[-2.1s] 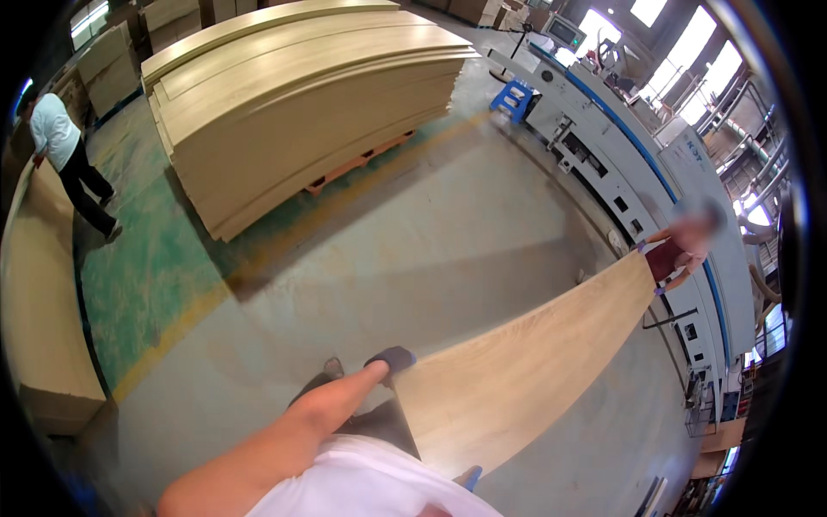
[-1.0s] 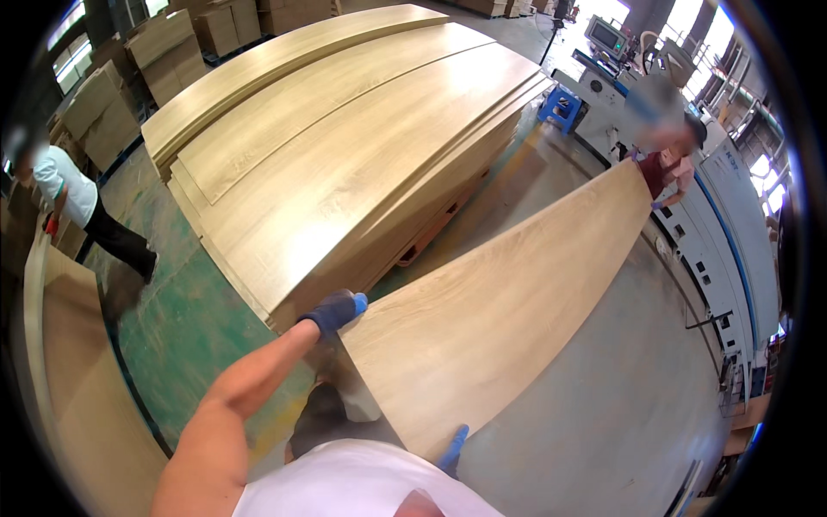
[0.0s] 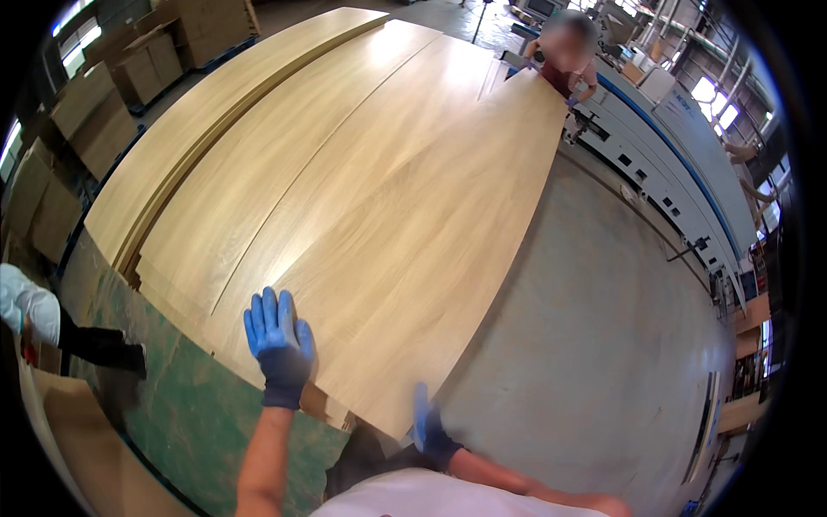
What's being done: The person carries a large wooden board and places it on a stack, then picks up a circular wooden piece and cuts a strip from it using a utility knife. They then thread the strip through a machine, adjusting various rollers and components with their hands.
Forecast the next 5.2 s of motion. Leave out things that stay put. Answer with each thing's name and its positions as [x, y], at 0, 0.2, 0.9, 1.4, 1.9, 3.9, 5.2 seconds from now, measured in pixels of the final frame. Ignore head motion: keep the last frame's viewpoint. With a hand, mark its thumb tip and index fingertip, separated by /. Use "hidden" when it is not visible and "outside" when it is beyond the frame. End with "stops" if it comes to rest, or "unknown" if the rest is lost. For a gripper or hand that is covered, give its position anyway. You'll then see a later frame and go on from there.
large wooden board: [433, 246] [428, 240] [402, 212] [343, 163] [379, 105] stops
left hand: [299, 325]/[286, 297] [294, 322]/[283, 294] [260, 307]/[253, 284] [222, 279]/[215, 263] [283, 462]/[270, 457] [98, 314]/[101, 315] [212, 100]/[211, 103]
right hand: [419, 388]/[404, 390] [420, 393]/[403, 396] [373, 387]/[379, 402] [351, 345]/[373, 365] [360, 346]/[371, 331] [59, 215]/[60, 210] [216, 82]/[221, 85]

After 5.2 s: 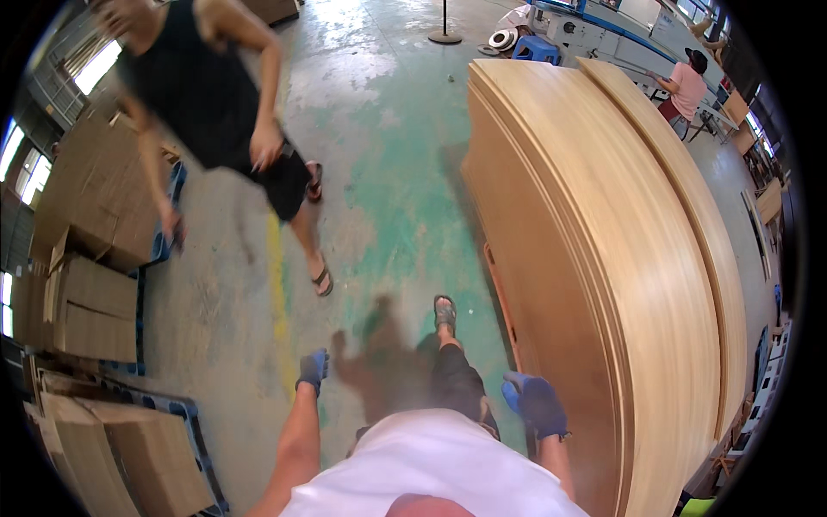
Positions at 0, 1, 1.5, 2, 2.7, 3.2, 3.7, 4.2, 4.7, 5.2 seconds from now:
blue and gray work glove: hidden hidden hidden hidden hidden hidden hidden outside [551, 19] [563, 28]
left hand: [322, 353]/[325, 357] [339, 102]/[342, 107] [343, 86]/[342, 89] [344, 2]/[345, 4] outside outside outside outside/[530, 0] [561, 29]/[559, 30] [571, 32]/[569, 32]
right hand: [506, 387]/[506, 378] [429, 45]/[431, 50] [384, 6]/[384, 9] [397, 1]/[398, 4] [418, 1]/[419, 4] outside outside outside [552, 12]/[553, 14] [543, 53]/[546, 55]

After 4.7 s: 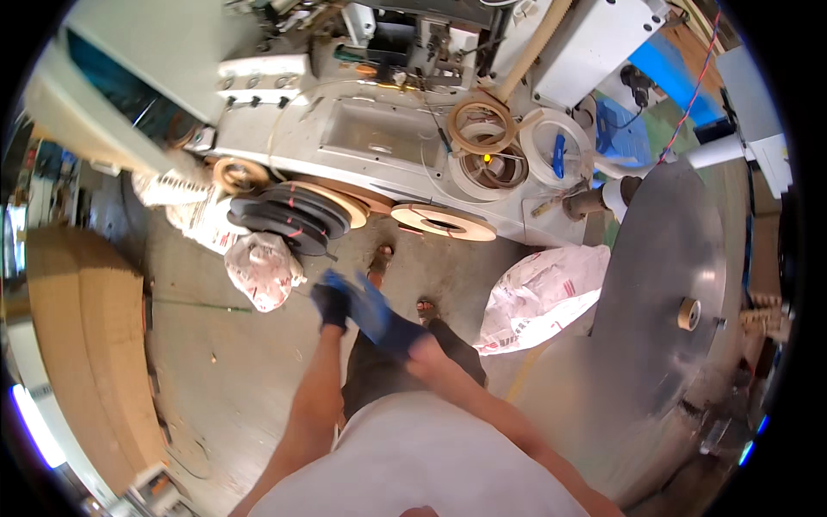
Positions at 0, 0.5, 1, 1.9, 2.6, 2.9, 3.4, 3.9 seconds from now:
large roll of wooden edge banding: [443, 222] [438, 233] [433, 244] [513, 299] [534, 305] [535, 295] [538, 276] [556, 266]
blue and gray work glove: [372, 314] [320, 274] [332, 262] [388, 287] [412, 318] [421, 329] [438, 325] [456, 340]
red tape strip: hidden hidden hidden [455, 331] [497, 350] [519, 346] [541, 311] [575, 252]
left hand: [334, 274]/[337, 279] [297, 243]/[304, 252] [315, 231]/[320, 240] [449, 261]/[459, 273] [470, 304]/[490, 314] [478, 306]/[501, 312] [491, 292]/[511, 297] [521, 275]/[536, 280]
right hand: [395, 316]/[376, 314] [451, 238]/[444, 230] [455, 242]/[449, 233] [535, 306]/[520, 287] [585, 322]/[569, 297] [606, 350]/[585, 317] [545, 343]/[549, 323] [524, 346]/[530, 325]

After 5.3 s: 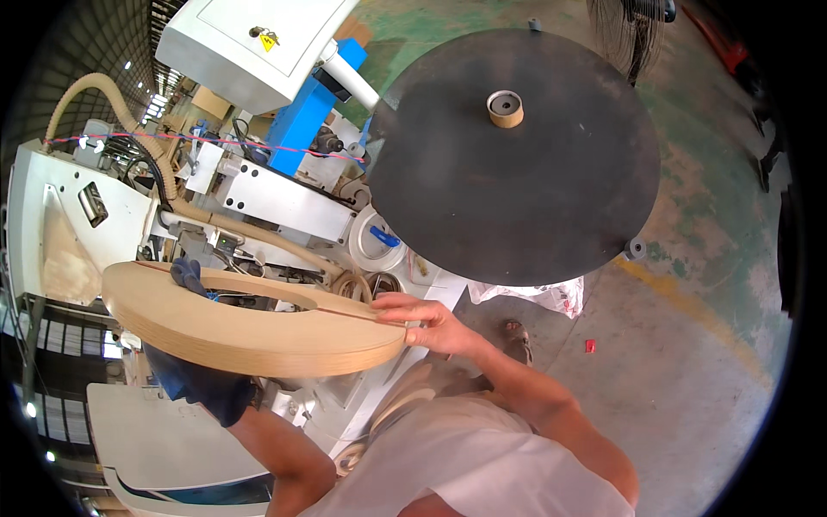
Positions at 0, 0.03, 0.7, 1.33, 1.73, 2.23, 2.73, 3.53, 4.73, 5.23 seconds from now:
large roll of wooden edge banding: [252, 317] [251, 319] [333, 318] [367, 323] [367, 264] [461, 106] [502, 125] [517, 124] stops
blue utility knife: [384, 237] [384, 237] [384, 237] [384, 237] [384, 237] [384, 237] [384, 237] [384, 237] [345, 234] [608, 173]
blue and gray work glove: [174, 375] [173, 377] [370, 364] [387, 377] [398, 342] [475, 188] [551, 125] [420, 325] [347, 290] [361, 289]
red tape strip: [362, 317] [362, 321] [386, 337] [425, 359] [468, 335] [525, 208] [553, 172] [581, 132] stops
red tape strip: [152, 266] [152, 267] hidden hidden hidden [386, 84] [460, 86] [473, 78] stops
left hand: [164, 312]/[167, 285] [162, 308]/[165, 282] [312, 315]/[319, 293] [310, 310]/[332, 296] [325, 280]/[333, 252] [430, 102]/[438, 93] [519, 89]/[526, 94] [379, 321]/[378, 305] [359, 296]/[362, 291] [469, 167]/[472, 153]
right hand: [404, 340]/[379, 312] [402, 344]/[373, 315] [386, 345]/[386, 327] [436, 374]/[416, 348] [455, 364]/[445, 312] [517, 220]/[526, 195] [581, 134]/[570, 132] [466, 269]/[460, 268] [352, 246]/[356, 239] [609, 198]/[616, 181]

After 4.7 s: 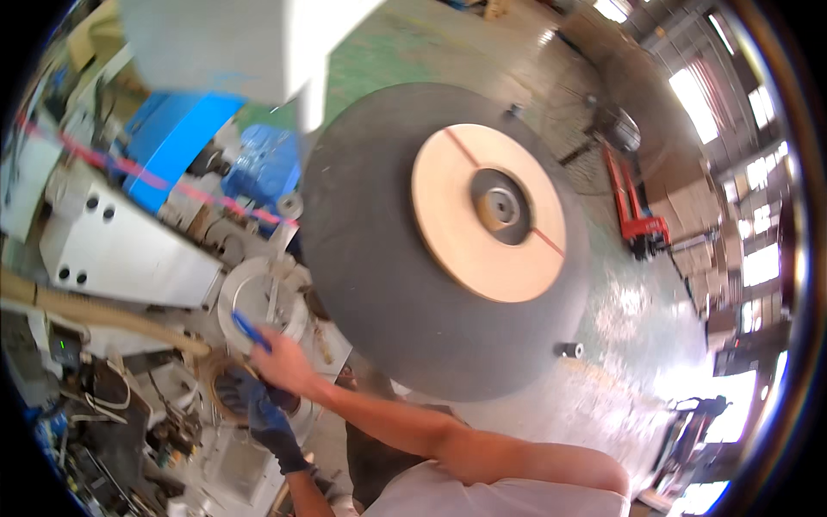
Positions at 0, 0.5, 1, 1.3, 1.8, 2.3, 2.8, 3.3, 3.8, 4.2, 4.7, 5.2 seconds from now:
blue utility knife: [252, 332] [554, 294] [541, 284] [539, 283] [536, 279] [557, 280] [545, 227] [513, 183] [465, 139] [452, 137] [440, 134] [439, 133]
red tape strip: [548, 242] [548, 242] [548, 242] [548, 242] [548, 242] [553, 253] [538, 213] [381, 178] [379, 137] [382, 137] stops
left hand: [263, 403]/[261, 391] [468, 280]/[471, 261] [529, 256]/[534, 234] [532, 256]/[536, 234] [531, 258]/[535, 237] [539, 256]/[544, 239] [533, 216]/[533, 222] [414, 183]/[410, 184] [425, 161]/[423, 155] [424, 160]/[422, 155] [419, 170]/[420, 160] [419, 169]/[420, 161]
right hand: [260, 349]/[257, 331] [564, 311]/[569, 296] [558, 295]/[562, 281] [555, 293]/[563, 276] [557, 289]/[566, 275] [570, 288]/[576, 275] [559, 241]/[563, 227] [528, 194]/[530, 177] [483, 140]/[473, 127] [470, 135]/[459, 122] [458, 129]/[448, 118] [458, 130]/[450, 119]

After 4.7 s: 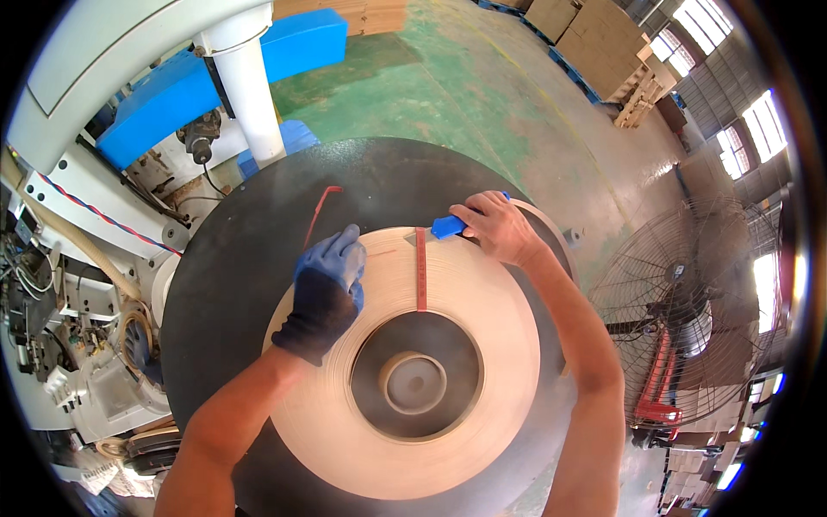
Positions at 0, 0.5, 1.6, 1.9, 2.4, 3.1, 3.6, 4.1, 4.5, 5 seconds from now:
blue utility knife: [450, 226] [449, 225] [443, 271] [493, 347] [541, 492] [295, 495] outside outside [269, 511] [247, 490]
red tape strip: [320, 204] [321, 202] [335, 203] [331, 209] [333, 250] [133, 441] [284, 392] hidden hidden hidden
red tape strip: [421, 269] [421, 269] [427, 276] [453, 345] [510, 468] [150, 452] [288, 403] hidden hidden hidden
left hand: [353, 265]/[359, 253] [353, 264]/[358, 255] [362, 242]/[363, 231] [369, 244]/[369, 244] [374, 328]/[388, 307] [151, 460]/[149, 441] [283, 406]/[286, 394] [215, 370]/[206, 356] [215, 376]/[217, 370] [247, 421]/[251, 413]
right hand: [466, 232]/[457, 211] [464, 233]/[457, 213] [426, 282]/[425, 287] [470, 360]/[471, 365] [520, 492]/[513, 490] [282, 490]/[279, 477] [287, 513]/[293, 505] [296, 516]/[302, 509] [254, 507]/[259, 500] [234, 491]/[243, 481]

